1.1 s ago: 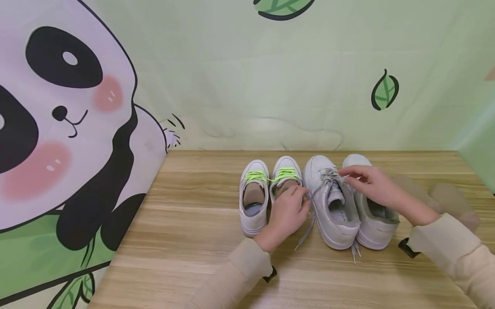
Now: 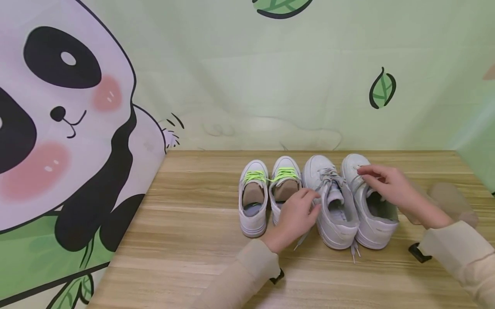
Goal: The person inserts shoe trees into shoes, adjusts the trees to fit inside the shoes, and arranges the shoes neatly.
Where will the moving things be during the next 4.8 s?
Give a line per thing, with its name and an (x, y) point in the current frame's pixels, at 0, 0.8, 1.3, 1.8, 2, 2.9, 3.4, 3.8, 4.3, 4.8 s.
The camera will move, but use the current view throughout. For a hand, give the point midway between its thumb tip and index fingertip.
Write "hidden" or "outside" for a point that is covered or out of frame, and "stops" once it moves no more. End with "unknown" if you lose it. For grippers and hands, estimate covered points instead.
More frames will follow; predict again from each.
right hand: (348, 173) (363, 173) (374, 174) (385, 178) (388, 179) (395, 188) (398, 191) (397, 193) stops

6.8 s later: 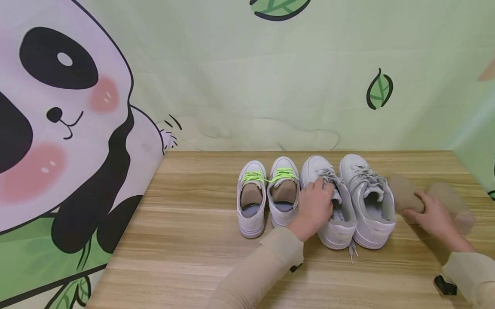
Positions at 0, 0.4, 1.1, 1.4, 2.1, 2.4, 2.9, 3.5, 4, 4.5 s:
left hand: (319, 192) (319, 190) (323, 184) (323, 182) (322, 181) (323, 186) (321, 192) (319, 191) (320, 185) (322, 181)

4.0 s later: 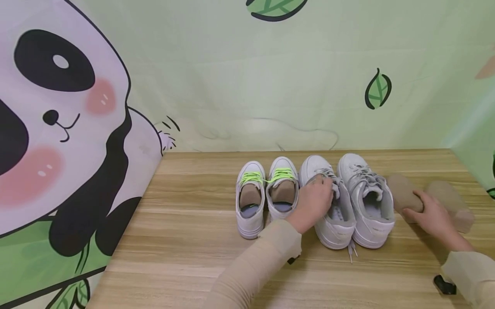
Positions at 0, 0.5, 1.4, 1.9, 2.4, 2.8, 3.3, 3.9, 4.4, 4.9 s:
brown foam shoe tree: (405, 195) (405, 195) (405, 195) (405, 195) (405, 195) (408, 197) (413, 195) (409, 187) stops
right hand: (392, 194) (392, 195) (392, 194) (393, 194) (393, 195) (395, 196) (401, 192) (398, 185) stops

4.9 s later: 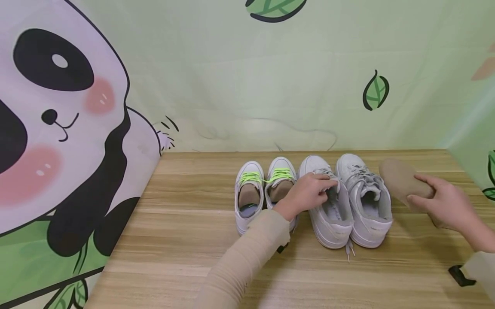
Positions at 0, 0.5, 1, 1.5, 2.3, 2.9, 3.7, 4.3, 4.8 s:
brown foam shoe tree: (405, 184) (405, 182) (395, 183) (386, 189) (376, 198) (371, 204) (361, 210) stops
right hand: (394, 182) (393, 180) (385, 183) (380, 186) (371, 195) (368, 201) (359, 205) (353, 203) (354, 201)

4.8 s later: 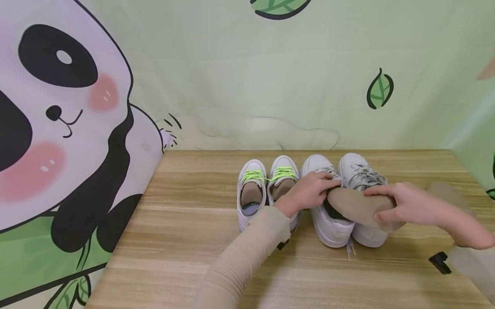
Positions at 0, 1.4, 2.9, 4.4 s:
brown foam shoe tree: (362, 208) (351, 211) (338, 206) (334, 204)
right hand: (357, 201) (343, 202) (329, 197) (324, 194)

